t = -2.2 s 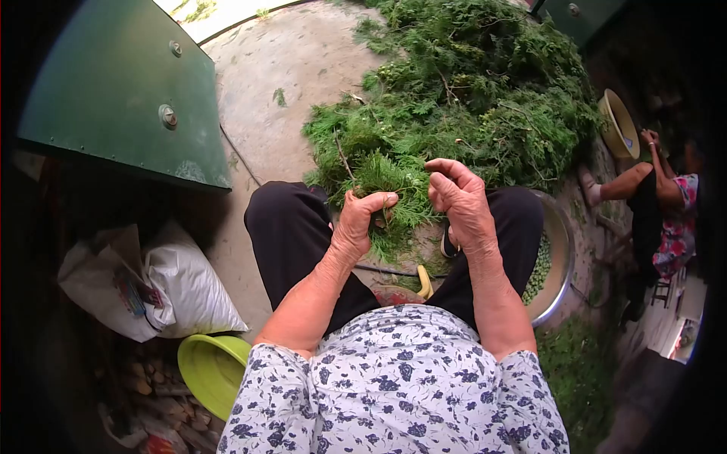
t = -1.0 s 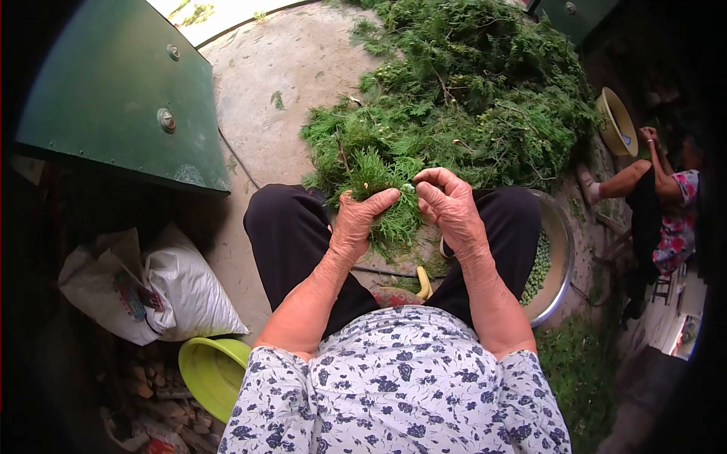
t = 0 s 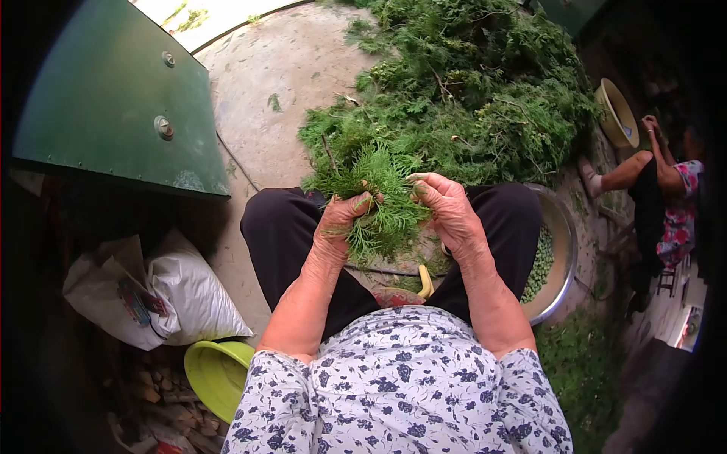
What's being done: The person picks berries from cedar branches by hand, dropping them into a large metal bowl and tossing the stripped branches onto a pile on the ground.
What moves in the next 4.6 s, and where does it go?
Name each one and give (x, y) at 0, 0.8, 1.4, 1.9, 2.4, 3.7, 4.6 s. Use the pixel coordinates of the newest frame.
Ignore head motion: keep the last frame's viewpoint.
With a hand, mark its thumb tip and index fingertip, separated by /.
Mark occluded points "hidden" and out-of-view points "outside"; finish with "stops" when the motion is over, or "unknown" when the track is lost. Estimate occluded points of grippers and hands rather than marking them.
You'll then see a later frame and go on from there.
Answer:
bushy green cedar sprig: (375, 202) (380, 205) (330, 208) (358, 189) (370, 156) (396, 71) (390, 60)
left hand: (367, 196)/(371, 188) (383, 202)/(384, 191) (283, 179)/(300, 205) (346, 154)/(370, 162) (372, 124)/(385, 141) (360, 97)/(364, 101) (358, 79)/(359, 84)
right hand: (417, 183)/(409, 179) (460, 161)/(453, 163) (565, 254)/(571, 248) (450, 193)/(465, 152) (380, 168)/(375, 150) (407, 77)/(402, 76) (411, 67)/(402, 69)

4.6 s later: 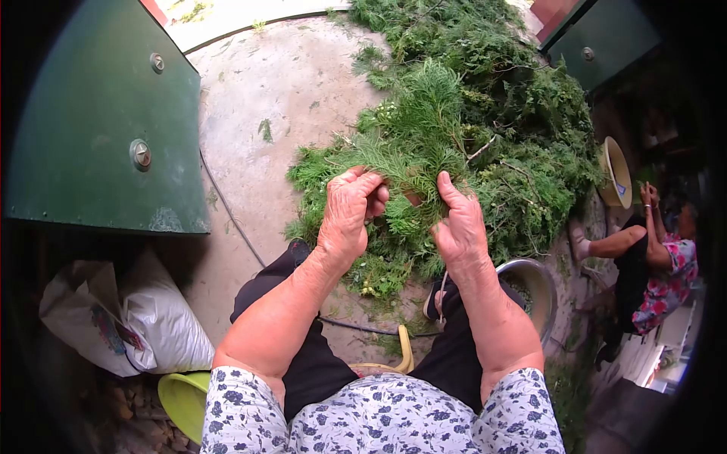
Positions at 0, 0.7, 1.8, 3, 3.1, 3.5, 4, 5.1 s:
cedar branch with brown stem: hidden hidden hidden hidden hidden (373, 220) (378, 219) (432, 218)
left hand: (377, 172)/(378, 181) (301, 140)/(304, 144) unknown
right hand: (445, 168)/(433, 165) (555, 21)/(538, 17) (396, 301)/(400, 300) (374, 273)/(373, 274) (378, 252)/(377, 255) (388, 208)/(390, 203) (398, 211)/(399, 212) (478, 188)/(474, 179)

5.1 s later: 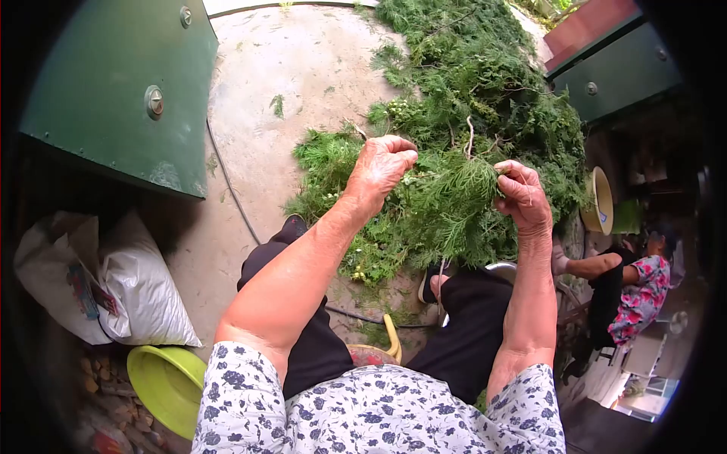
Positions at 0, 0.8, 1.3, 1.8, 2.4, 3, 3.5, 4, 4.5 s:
cedar branch with brown stem: (457, 199) (421, 198) (417, 189) (437, 194) (451, 186) (449, 176) (452, 168) (445, 169) (456, 178)
handful of green cedar berries: hidden hidden (520, 196) hidden hidden (489, 181) hidden hidden hidden
left hand: (418, 153)/(418, 154) (410, 144)/(411, 140) (405, 133)/(411, 131) (430, 154)/(436, 150) (461, 152)/(457, 160) (453, 149)/(453, 157) (460, 150)/(454, 154) (454, 152)/(451, 150) (469, 170)/(460, 173)
right hand: (500, 177)/(496, 170) (503, 177)/(496, 170) (541, 188)/(522, 184) (503, 173)/(489, 169) (464, 177)/(468, 163) (494, 158)/(488, 152) (476, 168)/(485, 142) (482, 162)/(483, 144) (473, 166)/(467, 161)

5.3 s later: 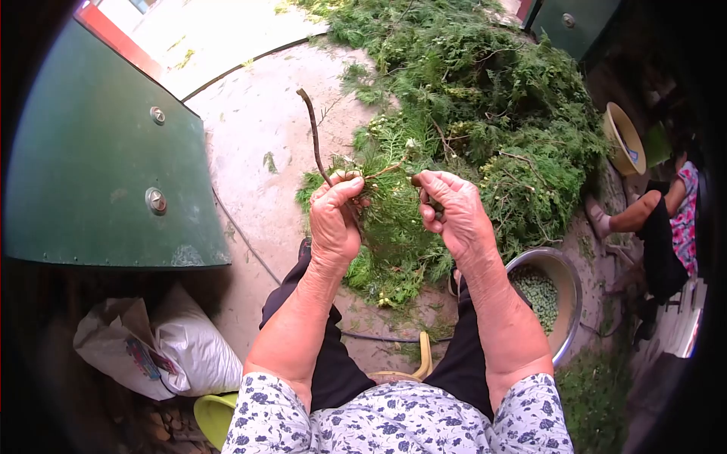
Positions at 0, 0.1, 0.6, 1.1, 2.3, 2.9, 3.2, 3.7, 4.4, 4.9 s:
handful of green cedar berries: (437, 211) (432, 213) (421, 217) hidden hidden (427, 185) (422, 194) (421, 201) (420, 210) (419, 208)
left hand: (354, 180)/(351, 174) (359, 182)/(357, 176) (401, 202)/(397, 183) (394, 188)/(397, 201) (391, 196)/(387, 212) (365, 183)/(373, 177) (375, 188)/(388, 188) (388, 192)/(393, 188) (390, 204)/(399, 201) (391, 196)/(396, 201)
right hand: (429, 172)/(421, 179) (422, 174)/(414, 180) (408, 180)/(405, 184) (416, 176)/(409, 176) (400, 186)/(398, 187) (434, 157)/(420, 161) (421, 165)/(410, 169) (404, 179)/(404, 177) (421, 169)/(406, 174) (417, 175)/(409, 180)

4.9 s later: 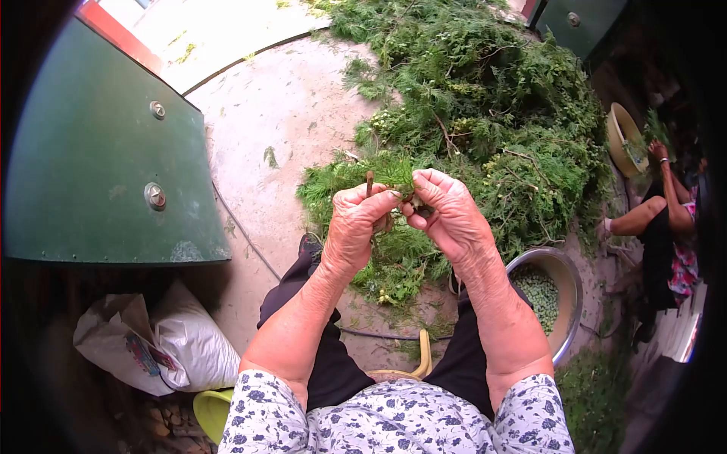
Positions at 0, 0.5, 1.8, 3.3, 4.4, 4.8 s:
cedar branch with brown stem: (389, 191) (393, 199) (364, 215) hidden hidden hidden
cedar branch with curved gray stem: hidden hidden hidden (396, 349) (381, 356) (376, 357)
handful of green cedar berries: (423, 208) (432, 204) (476, 197) hidden hidden hidden
left hand: (394, 194)/(399, 199) (406, 199)/(404, 206) (369, 176)/(373, 177) (423, 413)/(446, 403) (383, 349)/(379, 341) (374, 343)/(369, 341)
right hand: (421, 173)/(412, 178) (439, 166)/(436, 168) (484, 177)/(474, 174) (402, 344)/(390, 345) (378, 372)/(373, 364) (376, 355)/(378, 342)

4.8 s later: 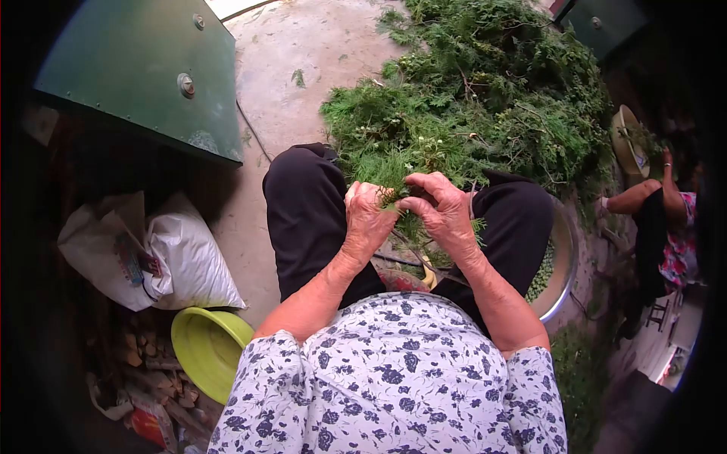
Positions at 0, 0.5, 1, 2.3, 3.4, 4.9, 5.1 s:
left hand: (402, 200)/(396, 199) (411, 214)/(405, 204) (408, 209)/(404, 196) (411, 209)/(406, 206) (418, 203)/(419, 189) (411, 207)/(408, 210) (408, 200)/(409, 199)
right hand: (408, 201)/(412, 183) (418, 195)/(415, 201) (460, 168)/(448, 167) (424, 197)/(419, 188) (427, 188)/(414, 185) (425, 189)/(420, 188) (448, 178)/(438, 173)

